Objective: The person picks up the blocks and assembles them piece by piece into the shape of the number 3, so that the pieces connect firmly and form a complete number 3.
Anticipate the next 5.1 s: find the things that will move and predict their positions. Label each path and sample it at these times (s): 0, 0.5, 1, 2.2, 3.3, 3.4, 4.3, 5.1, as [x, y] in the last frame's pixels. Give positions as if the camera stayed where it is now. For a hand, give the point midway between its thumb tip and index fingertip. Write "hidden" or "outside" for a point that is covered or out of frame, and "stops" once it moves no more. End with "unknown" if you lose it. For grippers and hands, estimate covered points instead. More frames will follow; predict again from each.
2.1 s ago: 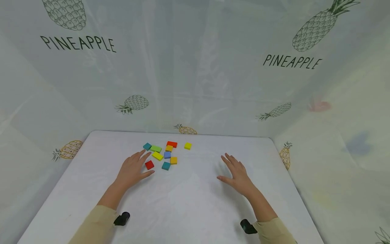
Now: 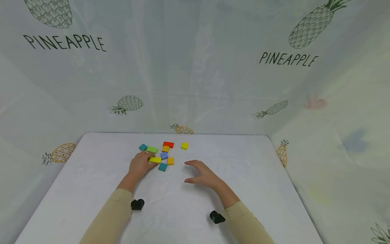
yellow rectangular block: [155, 160] [154, 160] [161, 164] [178, 179] [189, 184] stops
left hand: [154, 162] [151, 163] [159, 167] [178, 182] [187, 186] [187, 185] [183, 186] [170, 174]
right hand: [185, 174] [186, 174] [188, 171] [193, 180] [193, 185] [193, 185] [194, 185] [191, 175]

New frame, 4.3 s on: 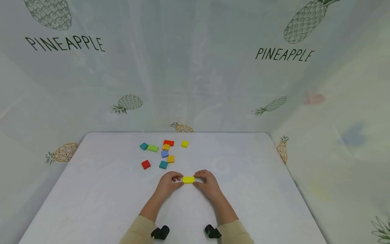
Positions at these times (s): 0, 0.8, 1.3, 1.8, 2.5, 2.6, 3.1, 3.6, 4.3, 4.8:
teal square block: [163, 165] [163, 165] [163, 165] [163, 165] [162, 164] [162, 164] [163, 165] [174, 165] [191, 172] [197, 176]
left hand: [183, 183] [171, 171] [156, 166] [150, 168] [148, 169] [148, 169] [152, 169] [164, 169] [180, 174] [183, 180]
right hand: [194, 182] [191, 172] [173, 169] [164, 167] [163, 167] [163, 167] [164, 167] [175, 168] [193, 175] [200, 179]

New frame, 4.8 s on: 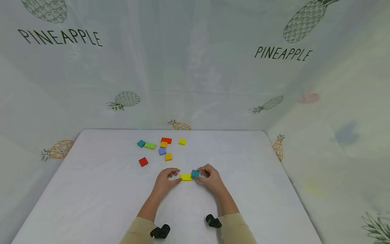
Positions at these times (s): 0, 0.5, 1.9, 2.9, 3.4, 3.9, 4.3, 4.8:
left hand: [181, 178] [181, 180] [181, 179] [180, 176] [171, 165] [160, 163] [157, 165] [156, 166]
right hand: [197, 177] [198, 179] [197, 180] [196, 176] [183, 166] [171, 162] [165, 161] [165, 161]

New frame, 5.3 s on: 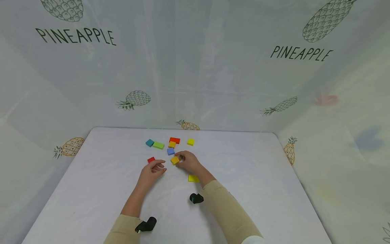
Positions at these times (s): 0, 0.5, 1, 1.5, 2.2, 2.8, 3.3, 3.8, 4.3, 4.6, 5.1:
orange square block: [175, 160] [176, 163] [187, 164] [200, 164] [209, 168] stops
left hand: [165, 167] [168, 168] [178, 170] [188, 172] [192, 176] [192, 179] stops
right hand: [174, 162] [176, 165] [188, 166] [201, 167] [211, 170] stops

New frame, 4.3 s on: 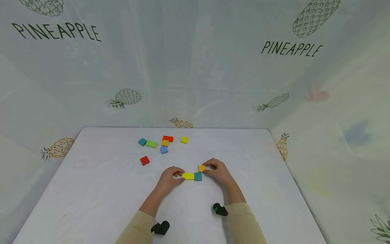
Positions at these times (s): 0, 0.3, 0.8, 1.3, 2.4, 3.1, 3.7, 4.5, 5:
yellow square block: [184, 140] [184, 140] [184, 140] [184, 140] [184, 140] [184, 140] [184, 140] [185, 142] [190, 147]
right hand: [204, 170] [203, 170] [203, 171] [203, 171] [196, 160] [186, 148] [182, 144] [184, 144] [189, 149]

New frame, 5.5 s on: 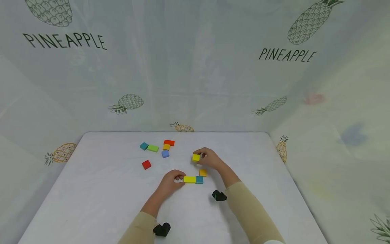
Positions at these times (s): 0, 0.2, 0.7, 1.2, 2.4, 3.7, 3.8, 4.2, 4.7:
yellow square block: [196, 158] [197, 160] [202, 170] [207, 180] [206, 188] stops
right hand: [195, 160] [196, 162] [201, 173] [206, 184] [206, 192] [209, 190] stops

